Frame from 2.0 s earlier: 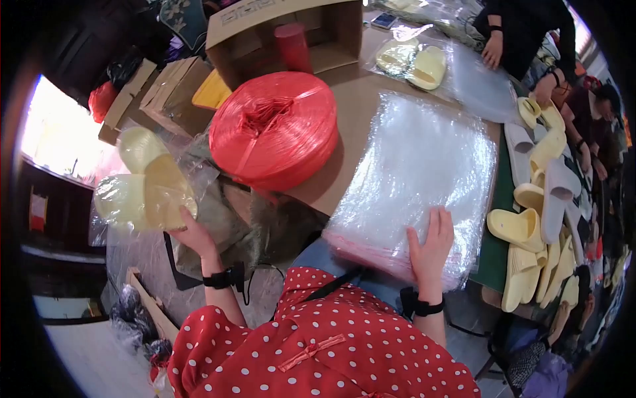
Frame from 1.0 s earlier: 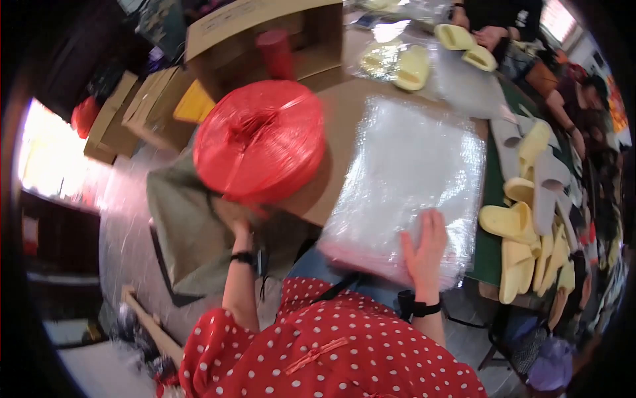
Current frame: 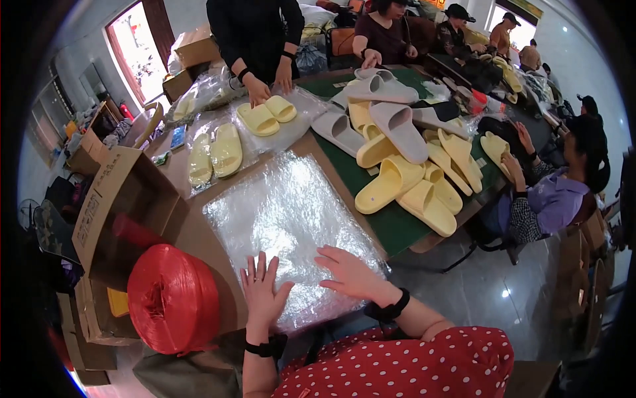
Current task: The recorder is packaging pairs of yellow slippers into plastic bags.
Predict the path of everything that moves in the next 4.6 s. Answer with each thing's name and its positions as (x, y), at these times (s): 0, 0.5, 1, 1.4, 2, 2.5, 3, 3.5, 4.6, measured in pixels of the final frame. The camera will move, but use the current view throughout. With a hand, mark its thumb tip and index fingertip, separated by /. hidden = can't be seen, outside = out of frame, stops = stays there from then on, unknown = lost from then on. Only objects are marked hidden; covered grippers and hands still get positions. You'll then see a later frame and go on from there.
pair of yellow slippers: (431, 199) (431, 199) (431, 198) (429, 199) (445, 221) (288, 266) (346, 226) (300, 266) (314, 244)
right hand: (323, 283)/(318, 259) (408, 208)/(420, 198) (427, 199)/(429, 190) (428, 191)/(433, 188) (454, 229)/(459, 220) (288, 267)/(289, 254) (346, 222)/(354, 223) (302, 267)/(307, 260) (313, 238)/(324, 238)

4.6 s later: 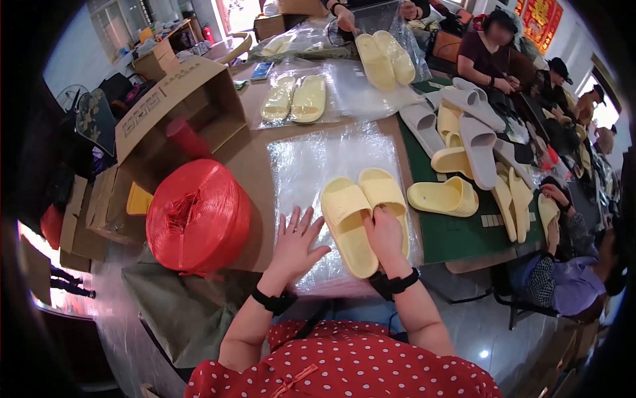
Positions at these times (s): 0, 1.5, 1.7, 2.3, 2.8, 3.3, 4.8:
pair of yellow slippers: (365, 219) (384, 276) (371, 251) (349, 190) (344, 201) stops
left hand: (326, 248)/(319, 219) (345, 251)/(358, 232) (352, 259)/(369, 239) (338, 269)/(360, 251) (291, 258)/(308, 234) (286, 257)/(306, 237) (272, 273)/(278, 253)
right hand: (365, 214)/(374, 218) (376, 278)/(384, 274) (367, 253)/(374, 248) (338, 189)/(346, 190) (345, 249)/(349, 231) (342, 239)/(343, 232) (405, 259)/(403, 255)

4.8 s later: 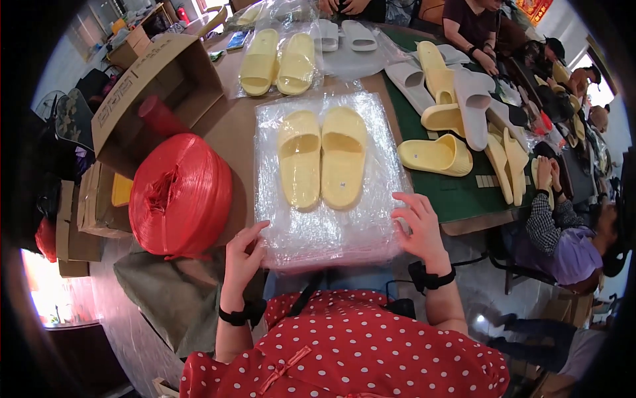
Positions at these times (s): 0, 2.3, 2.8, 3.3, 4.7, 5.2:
clear plastic bag: (324, 174) (329, 173) (331, 174) (340, 173) (334, 172) (332, 171)
left hand: (260, 244)/(264, 222) (280, 200)/(283, 211) (278, 201)/(281, 212) (281, 199)/(283, 209) (314, 214)/(309, 185) (309, 206)/(277, 177)

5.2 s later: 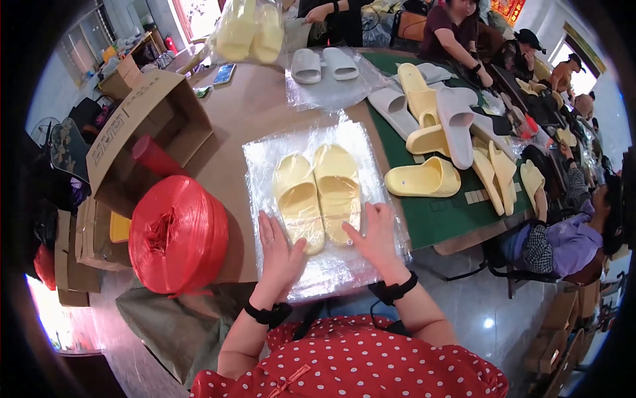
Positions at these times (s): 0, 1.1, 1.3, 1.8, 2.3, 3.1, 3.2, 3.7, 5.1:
pair of yellow slippers: (318, 197) (314, 185) (316, 189) (245, 213) (161, 318) hidden hidden hidden hidden
clear plastic bag: (321, 207) (313, 193) (315, 195) (246, 218) (165, 319) hidden hidden hidden hidden
pair of yellow slippers: hidden hidden hidden hidden hidden (483, 168) (483, 168) (483, 168) (332, 197)
left hand: (302, 242)/(269, 217) (292, 254)/(263, 217) (303, 259)/(289, 229) (255, 278)/(240, 256) (180, 330)/(172, 330) (159, 289)/(141, 289) (175, 277)/(160, 268) (310, 264)/(310, 237) (314, 260)/(309, 234)
right hand: (346, 228)/(367, 204) (342, 240)/(369, 208) (339, 241)/(365, 216) (326, 267)/(331, 227) (326, 255)/(333, 222) (328, 256)/(336, 224) (324, 255)/(334, 222) (415, 211)/(429, 197) (334, 193)/(346, 184)

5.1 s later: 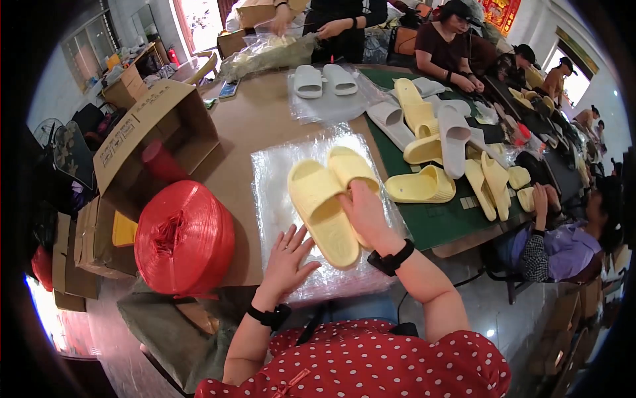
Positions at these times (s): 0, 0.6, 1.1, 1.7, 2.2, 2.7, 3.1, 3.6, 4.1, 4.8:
pair of yellow slippers: (336, 203) (345, 200) (425, 210) (443, 242) (443, 247) (440, 247) (371, 276) (364, 258) (324, 206) (323, 192)
left hand: (319, 263)/(313, 238) (318, 267)/(313, 240) (322, 275)/(314, 237) (327, 257)/(324, 232) (335, 278)/(334, 252) (311, 239)/(316, 235) (323, 235)/(328, 225) (350, 271)/(365, 257) (350, 286)/(366, 274) (265, 261)/(263, 251)
right hand: (338, 198)/(350, 190) (343, 200)/(352, 199) (432, 214)/(433, 206) (461, 244)/(454, 227) (462, 248)/(450, 234) (452, 246)/(443, 231) (389, 277)/(385, 265) (371, 263)/(374, 254) (327, 203)/(327, 202) (377, 301)/(372, 296)

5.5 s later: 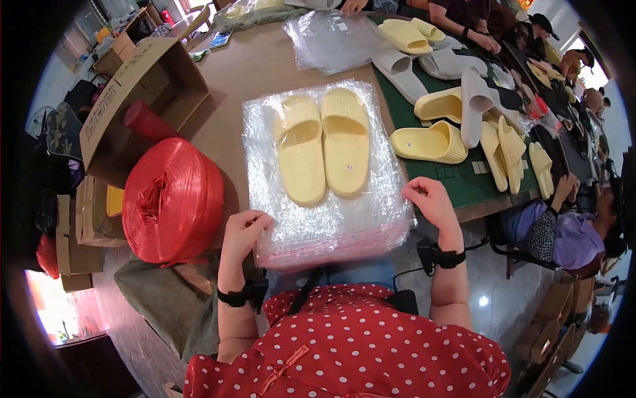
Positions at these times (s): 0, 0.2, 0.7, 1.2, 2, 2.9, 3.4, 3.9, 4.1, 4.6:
clear plastic bag: (326, 167) (325, 164) (327, 150) (321, 160) (321, 160) (321, 160) (321, 160) (321, 160) (321, 160) (320, 153)
left hand: (267, 219)/(269, 220) (273, 216)/(274, 214) (256, 197)/(260, 192) (263, 219)/(257, 195) (227, 264)/(232, 266) (250, 263)/(258, 270) (260, 270)/(265, 272) (274, 297)/(275, 289) (293, 240)/(293, 209) (305, 196)/(298, 173)
right hand: (403, 192)/(405, 191) (403, 193)/(402, 191) (418, 159)/(416, 158) (403, 185)/(406, 171) (438, 238)/(439, 234) (363, 237)/(363, 240) (377, 224)/(376, 222) (408, 254)/(408, 246) (392, 230)/(389, 217) (350, 186)/(349, 169)

